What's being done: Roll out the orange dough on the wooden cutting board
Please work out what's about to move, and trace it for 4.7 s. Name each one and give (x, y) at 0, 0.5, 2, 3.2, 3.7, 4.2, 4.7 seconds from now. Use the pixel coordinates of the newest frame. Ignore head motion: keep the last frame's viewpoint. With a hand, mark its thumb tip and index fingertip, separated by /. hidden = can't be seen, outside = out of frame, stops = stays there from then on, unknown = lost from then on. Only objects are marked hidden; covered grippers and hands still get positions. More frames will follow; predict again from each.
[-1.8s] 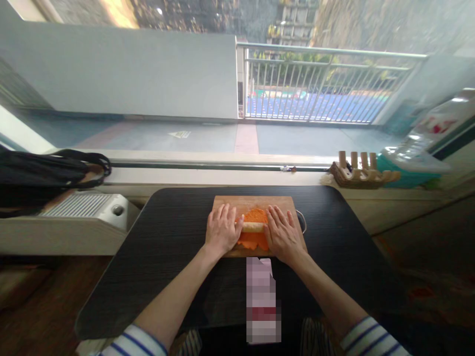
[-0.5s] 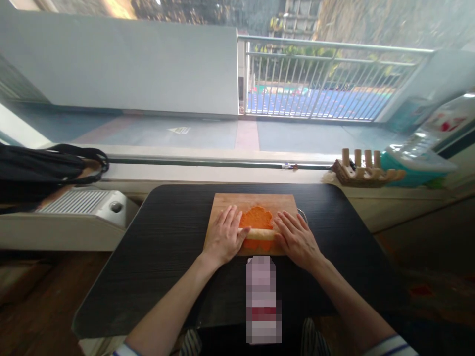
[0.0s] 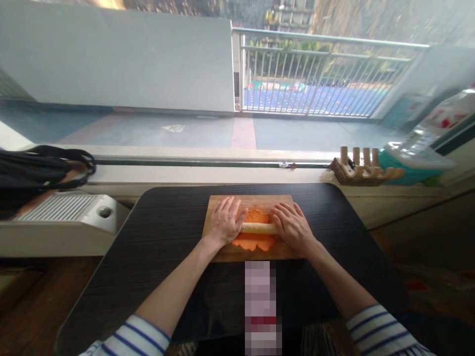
wooden rolling pin: (257, 228) (257, 239) (257, 230) (258, 225) (259, 224) (261, 221) (264, 219)
left hand: (246, 212)/(240, 201) (245, 233)/(240, 216) (247, 208)/(244, 198) (255, 197)/(255, 190) (259, 194)/(259, 188) (266, 191)/(264, 185) (275, 188)/(269, 182)
right hand: (276, 216)/(270, 210) (275, 239)/(272, 224) (275, 226)/(275, 214) (276, 226)/(277, 215) (277, 225)/(278, 215) (279, 223)/(278, 213) (283, 218)/(282, 211)

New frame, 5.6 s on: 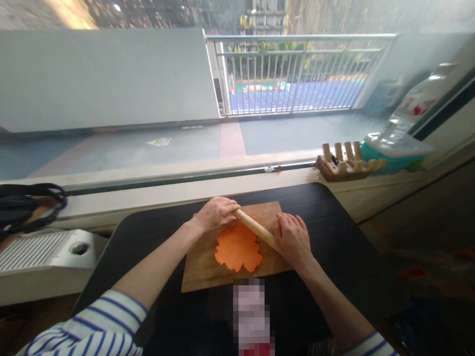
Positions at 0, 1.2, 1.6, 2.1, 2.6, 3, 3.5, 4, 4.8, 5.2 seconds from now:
wooden rolling pin: (255, 226) (244, 253) (245, 260) (241, 249) (247, 267) (244, 251) (244, 252) (246, 254) (244, 251) (242, 242)
left hand: (237, 218)/(241, 211) (229, 253)/(219, 232) (232, 269)/(222, 246) (227, 249)/(217, 232) (234, 281)/(224, 254) (230, 250)/(219, 230) (229, 249)/(220, 232) (230, 253)/(222, 235) (226, 243)/(222, 229) (221, 225)/(215, 216)
right hand: (279, 222)/(275, 216) (261, 247)/(259, 239) (265, 265)/(258, 238) (252, 235)/(252, 217) (268, 280)/(265, 247) (258, 243)/(258, 222) (258, 245)/(258, 223) (259, 252)/(259, 228) (258, 244)/(258, 224) (254, 227)/(256, 215)

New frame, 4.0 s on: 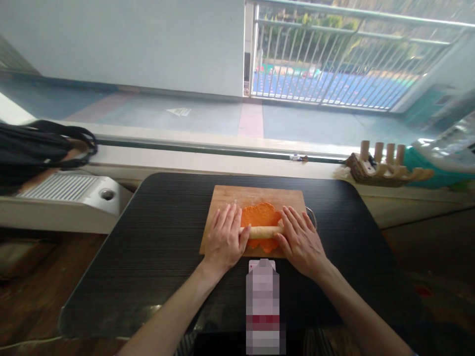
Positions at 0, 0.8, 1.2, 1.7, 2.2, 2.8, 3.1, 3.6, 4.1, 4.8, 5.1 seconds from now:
wooden rolling pin: (263, 232) (261, 229) (260, 221) (260, 225) (259, 220) (258, 216) (259, 226) (258, 231) (260, 229) (260, 218) (259, 213)
left hand: (249, 228)/(242, 209) (246, 217)/(242, 204) (244, 200)/(236, 190) (245, 212)/(239, 198) (247, 202)/(238, 191) (249, 194)/(240, 185) (248, 213)/(240, 198) (248, 224)/(238, 206) (239, 221)/(240, 211) (237, 199)/(236, 194) (241, 191)/(240, 189)
right hand: (277, 233)/(279, 211) (276, 225)/(278, 208) (274, 209)/(276, 198) (274, 221)/(277, 205) (272, 212)/(278, 197) (272, 206)/(277, 194) (271, 230)/(276, 209) (270, 271)/(272, 226) (281, 232)/(278, 215) (279, 206)/(277, 196) (281, 198)/(278, 190)

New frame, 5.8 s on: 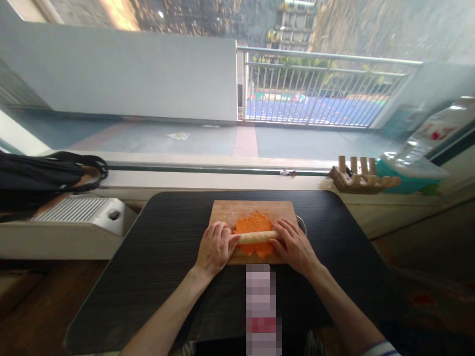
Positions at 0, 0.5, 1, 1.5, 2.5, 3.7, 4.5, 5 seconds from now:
wooden rolling pin: (256, 237) (261, 252) (256, 243) (257, 242) (256, 230) stops
left hand: (239, 236)/(231, 236) (240, 248)/(234, 244) (235, 232)/(234, 224) (237, 230)/(235, 222) (237, 210)/(232, 206) (236, 210)/(237, 211) (239, 211)/(233, 208) (240, 215)/(234, 210)
right hand: (272, 239)/(273, 226) (276, 256)/(275, 241) (273, 231)/(271, 218) (275, 228)/(272, 217) (270, 207)/(270, 199) (273, 204)/(272, 199) (270, 213)/(267, 204) (269, 217)/(268, 207)

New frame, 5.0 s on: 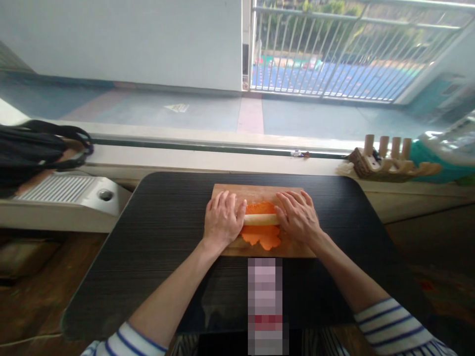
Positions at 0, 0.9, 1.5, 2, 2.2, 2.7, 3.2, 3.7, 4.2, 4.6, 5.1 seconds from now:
wooden rolling pin: (260, 220) (261, 219) (260, 211) (259, 207) (259, 206) (257, 211) (254, 211) (255, 202) (259, 214) (261, 237) (260, 226)
left hand: (244, 203)/(236, 196) (244, 204)/(237, 196) (244, 187)/(237, 183) (244, 181)/(237, 181) (244, 179)/(237, 181) (239, 186)/(237, 193) (221, 208)/(217, 203) (238, 232)/(238, 227) (221, 216)/(223, 207) (243, 224)/(239, 210) (242, 210)/(239, 199)
right hand: (277, 206)/(276, 195) (277, 208)/(279, 193) (278, 192)/(276, 184) (277, 186)/(275, 178) (276, 183)/(275, 177) (276, 202)/(274, 196) (272, 220)/(269, 211) (273, 216)/(271, 214) (278, 229)/(277, 220) (275, 242)/(271, 228) (269, 223)/(266, 201)

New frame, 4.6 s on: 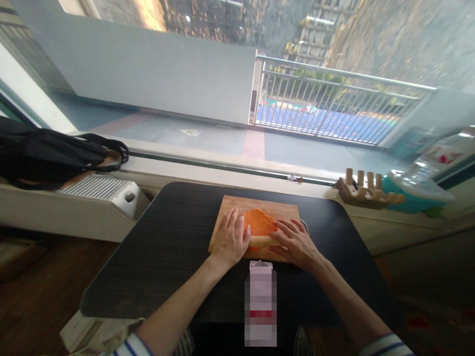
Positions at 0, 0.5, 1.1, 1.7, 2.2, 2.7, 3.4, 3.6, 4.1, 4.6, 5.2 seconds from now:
wooden rolling pin: (260, 241) (260, 232) (259, 233) (261, 236) (261, 237) (259, 238) (260, 235) (259, 235) (260, 228) stops
left hand: (247, 228)/(244, 217) (247, 217)/(245, 208) (247, 214)/(245, 206) (247, 221)/(245, 213) (246, 222)/(246, 210) (238, 218)/(239, 208) (241, 214)/(241, 206) (241, 214)/(242, 206) (243, 203)/(242, 197) stops
right hand: (272, 247)/(269, 235) (268, 231)/(266, 212) (271, 226)/(269, 213) (273, 233)/(272, 217) (273, 231)/(275, 214) (274, 231)/(276, 217) (275, 226)/(276, 213) (274, 228)/(276, 214) (275, 213)/(274, 205) (275, 213)/(275, 204) (274, 223)/(274, 211)

